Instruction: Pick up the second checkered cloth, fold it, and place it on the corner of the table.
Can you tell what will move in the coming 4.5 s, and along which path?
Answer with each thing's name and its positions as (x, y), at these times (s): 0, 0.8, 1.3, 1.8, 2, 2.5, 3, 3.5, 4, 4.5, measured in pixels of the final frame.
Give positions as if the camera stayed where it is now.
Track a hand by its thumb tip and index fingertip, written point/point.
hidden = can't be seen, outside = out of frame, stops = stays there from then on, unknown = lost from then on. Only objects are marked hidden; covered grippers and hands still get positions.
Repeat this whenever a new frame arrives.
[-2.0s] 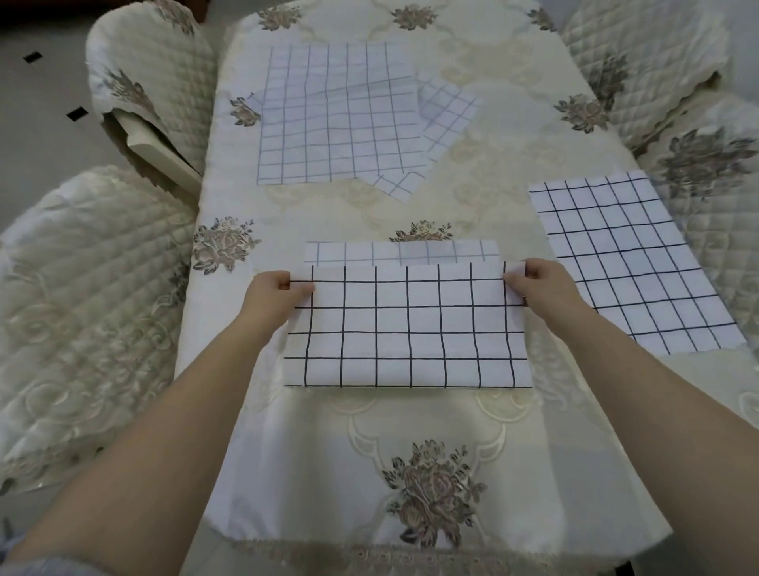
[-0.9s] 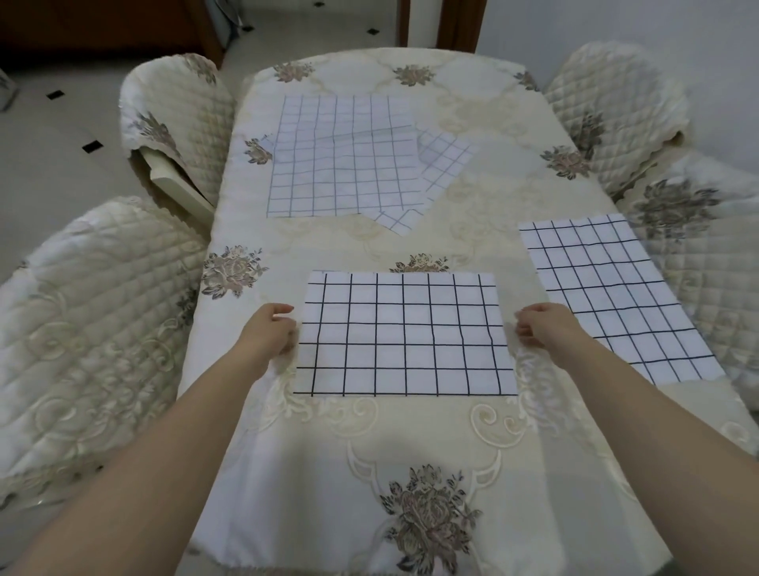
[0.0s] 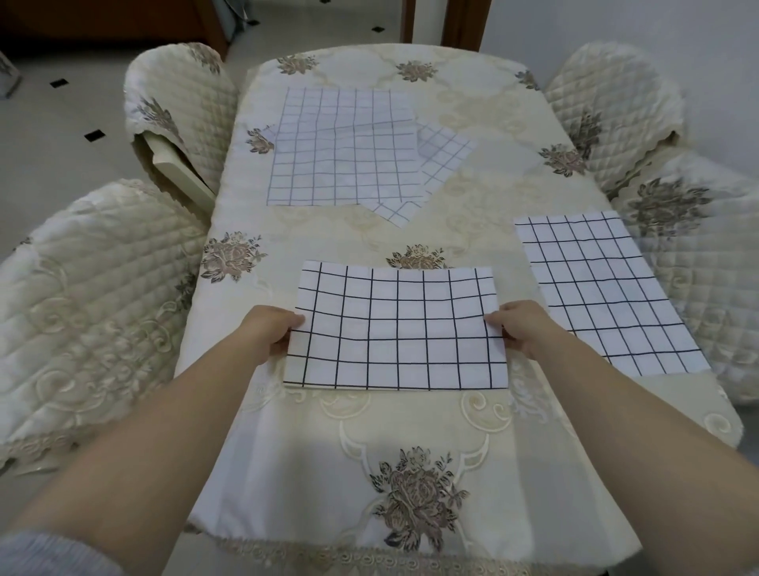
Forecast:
white checkered cloth with black grid: (397, 327) (306, 369) (277, 376) (275, 358) (269, 346) (264, 326) (275, 316) (276, 315) (276, 315) (268, 306)
left hand: (305, 323)/(300, 322) (196, 417)/(196, 420) (182, 426)/(186, 423) (195, 424)/(196, 432) (207, 424)/(207, 424) (231, 403)/(232, 411) (248, 383)/(249, 391) (246, 386)/(254, 394) (219, 370)/(237, 369) (255, 328)/(264, 333)
right hand: (482, 319)/(496, 320) (381, 314)/(386, 311) (344, 306)/(347, 302) (315, 266)/(318, 262) (292, 251)/(294, 248) (267, 237)/(267, 234) (279, 228)/(280, 227) (285, 215)/(285, 222) (288, 218)/(284, 223) (276, 304)/(274, 291)

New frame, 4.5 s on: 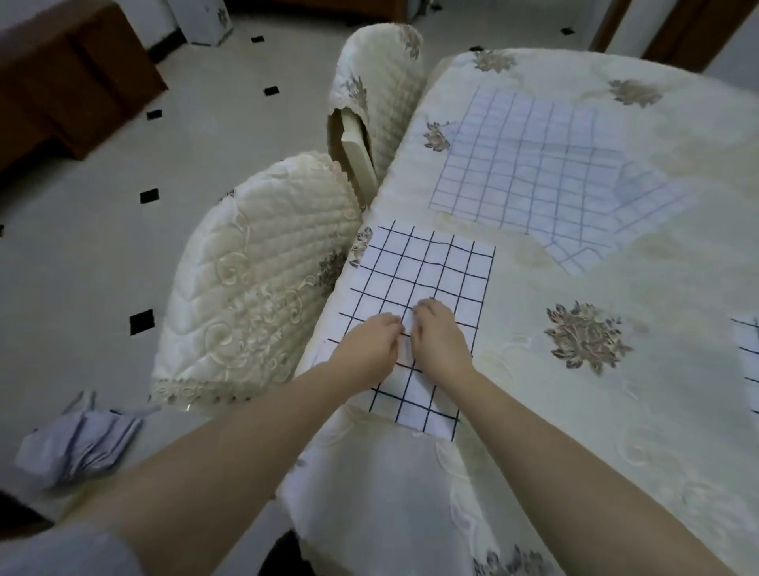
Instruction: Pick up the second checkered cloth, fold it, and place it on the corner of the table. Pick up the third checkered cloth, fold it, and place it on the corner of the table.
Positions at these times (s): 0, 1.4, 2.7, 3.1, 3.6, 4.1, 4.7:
left hand: (391, 339)/(394, 345) (393, 296)/(379, 265) (343, 342)/(337, 320) (295, 388)/(314, 383) (126, 502)/(153, 483) (18, 544)/(48, 525) outside
right hand: (417, 321)/(415, 304) (438, 305)/(472, 284) (468, 375)/(469, 364) (379, 400)/(369, 407) (188, 474)/(178, 491) (108, 476)/(100, 487) (56, 334)/(49, 338)

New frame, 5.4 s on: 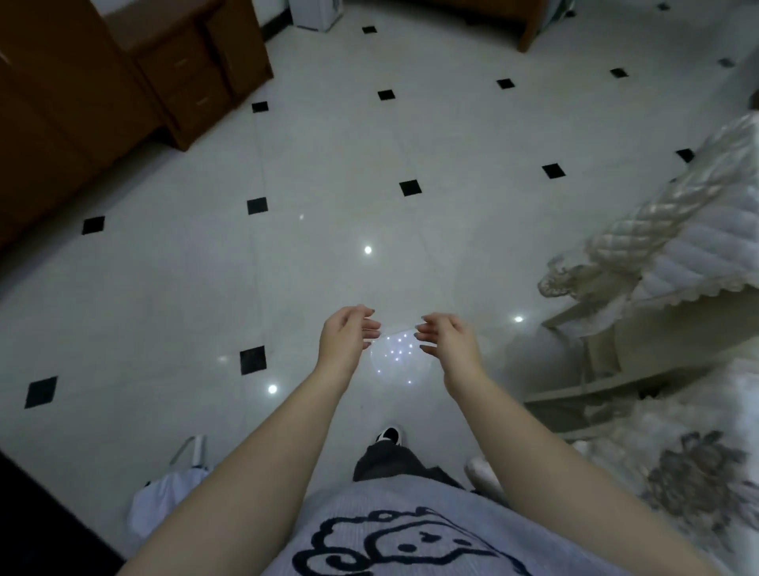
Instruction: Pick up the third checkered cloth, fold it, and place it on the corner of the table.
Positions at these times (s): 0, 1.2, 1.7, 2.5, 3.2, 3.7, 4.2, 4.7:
left hand: (361, 312)/(374, 316) (509, 79)/(514, 92) (598, 45)/(602, 54) (730, 7)/(727, 21) outside outside outside outside
right hand: (429, 321)/(422, 321) (575, 122)/(568, 119) (640, 91)/(635, 86) (758, 52)/(756, 47) outside outside outside outside

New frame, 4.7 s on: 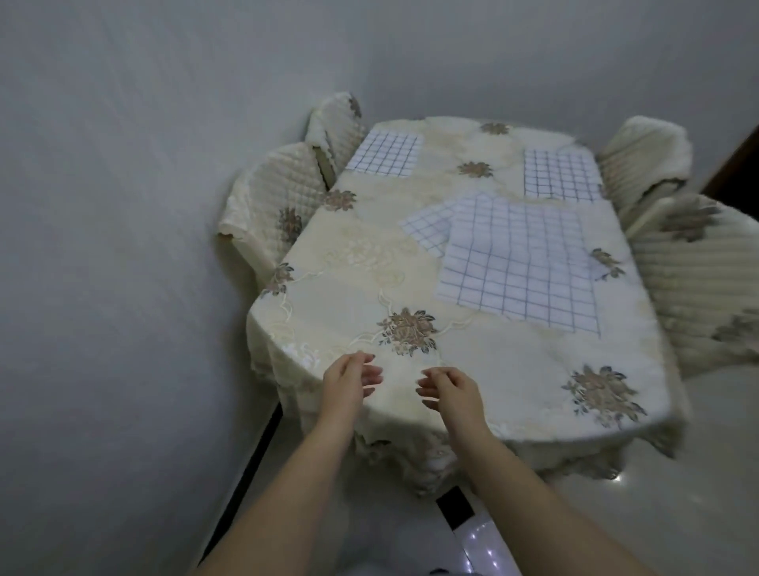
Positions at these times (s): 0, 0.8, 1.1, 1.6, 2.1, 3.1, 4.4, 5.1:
white checkered cloth with black grid: (518, 258) (518, 258) (518, 258) (518, 258) (513, 259) (506, 244) (488, 288) (484, 300)
left hand: (359, 357)/(375, 362) (464, 280)/(475, 287) (478, 272)/(487, 276) (500, 299)/(494, 278) (489, 316)/(487, 294) (453, 259)/(454, 263) (419, 242)/(422, 241) (428, 248)/(421, 256)
right hand: (435, 373)/(422, 377) (534, 305)/(523, 304) (549, 292)/(541, 293) (529, 308)/(540, 282) (528, 338)/(530, 318) (573, 290)/(568, 293) (578, 289)/(588, 310) (570, 294)/(579, 311)

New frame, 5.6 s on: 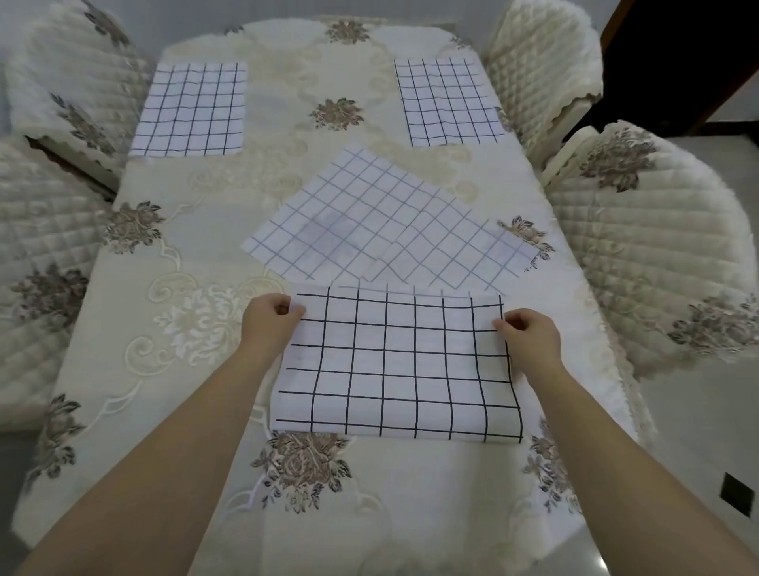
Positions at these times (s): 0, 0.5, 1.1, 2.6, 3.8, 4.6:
white checkered cloth with black grid: (400, 362) (399, 358) (400, 357) (402, 363) (332, 374) (177, 412)
left hand: (302, 307)/(299, 316) (304, 296)/(301, 301) (389, 369)/(381, 341) (260, 330)/(281, 346) (209, 406)/(208, 410) (28, 466)/(39, 457)
right hand: (495, 319)/(499, 327) (499, 311)/(500, 313) (397, 360)/(402, 338) (535, 331)/(515, 359) (418, 325)/(421, 317) (260, 331)/(266, 330)

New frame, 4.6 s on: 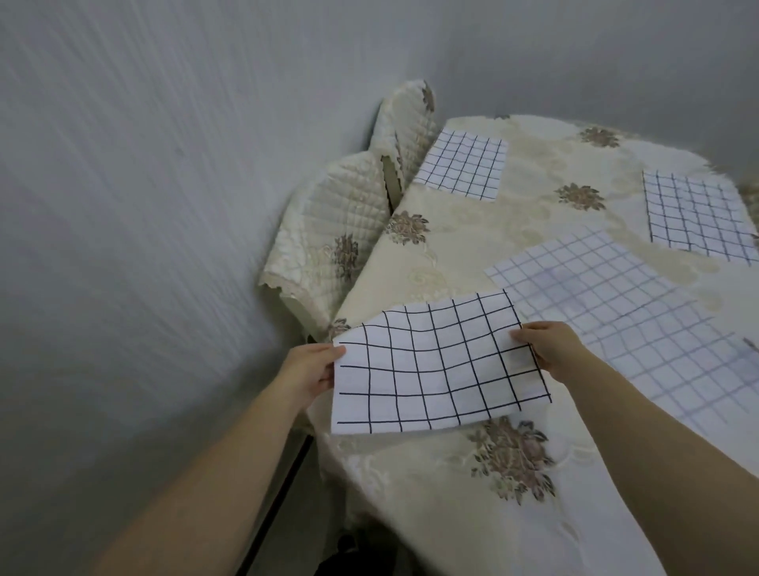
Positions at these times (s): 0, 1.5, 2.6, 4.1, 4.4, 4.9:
white checkered cloth with black grid: (435, 365) (423, 283) (432, 276) (432, 265) stops
left hand: (345, 351)/(346, 349) (396, 325)/(397, 331) (409, 317)/(409, 332) (424, 262)/(397, 244) (416, 289)/(401, 273) (412, 298)/(395, 290)
right hand: (510, 335)/(514, 336) (437, 220)/(441, 224) (445, 216)/(448, 220) (462, 235)/(472, 218) (445, 272)/(448, 259) (422, 301)/(437, 290)

